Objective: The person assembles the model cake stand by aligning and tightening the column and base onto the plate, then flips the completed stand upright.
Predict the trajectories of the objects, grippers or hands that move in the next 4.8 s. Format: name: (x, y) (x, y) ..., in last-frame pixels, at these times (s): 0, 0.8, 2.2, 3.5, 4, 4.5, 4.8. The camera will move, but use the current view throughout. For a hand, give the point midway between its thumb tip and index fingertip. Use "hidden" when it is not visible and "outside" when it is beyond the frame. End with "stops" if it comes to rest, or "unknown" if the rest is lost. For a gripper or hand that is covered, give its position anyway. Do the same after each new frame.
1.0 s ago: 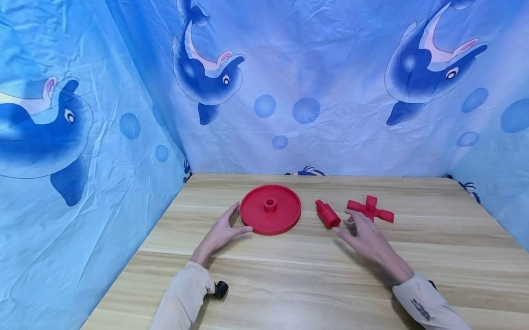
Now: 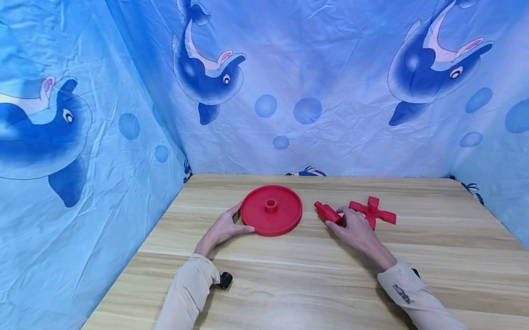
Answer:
red cylindrical column: (328, 214) (330, 212) (311, 200) (290, 196) (284, 198) (279, 197) (277, 196)
right hand: (329, 219) (334, 213) (312, 198) (290, 195) (284, 195) (279, 194) (274, 192)

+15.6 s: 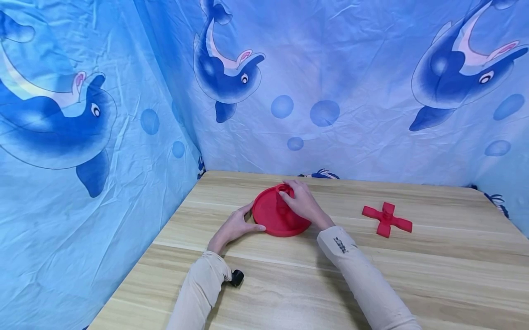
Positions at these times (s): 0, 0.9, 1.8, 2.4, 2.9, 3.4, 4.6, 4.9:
right hand: (277, 188) (277, 190) (278, 190) (299, 193) (328, 197) (363, 199) (405, 226) (405, 228)

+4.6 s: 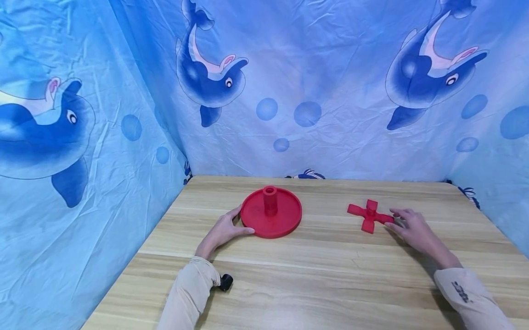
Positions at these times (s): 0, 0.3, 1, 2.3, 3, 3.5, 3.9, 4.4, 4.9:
red cross-shaped base: (370, 214) (371, 214) (371, 213) (343, 202) (323, 203) (310, 204) (303, 206) (295, 206) (284, 206)
right hand: (387, 220) (387, 222) (387, 221) (359, 209) (337, 210) (324, 209) (315, 209) (307, 209) (297, 208)

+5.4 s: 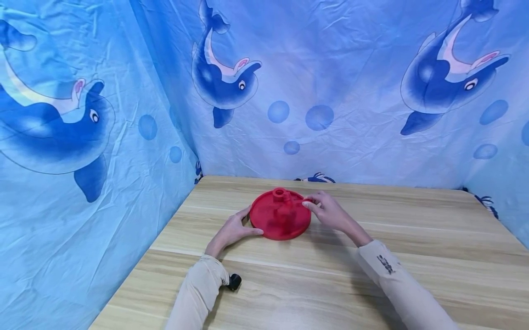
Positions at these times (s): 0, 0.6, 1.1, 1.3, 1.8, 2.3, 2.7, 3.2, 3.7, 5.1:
red cross-shaped base: (287, 205) (280, 198) (280, 188) stops
right hand: (299, 205) (291, 195) (292, 190) (291, 190) (289, 190) (289, 196) stops

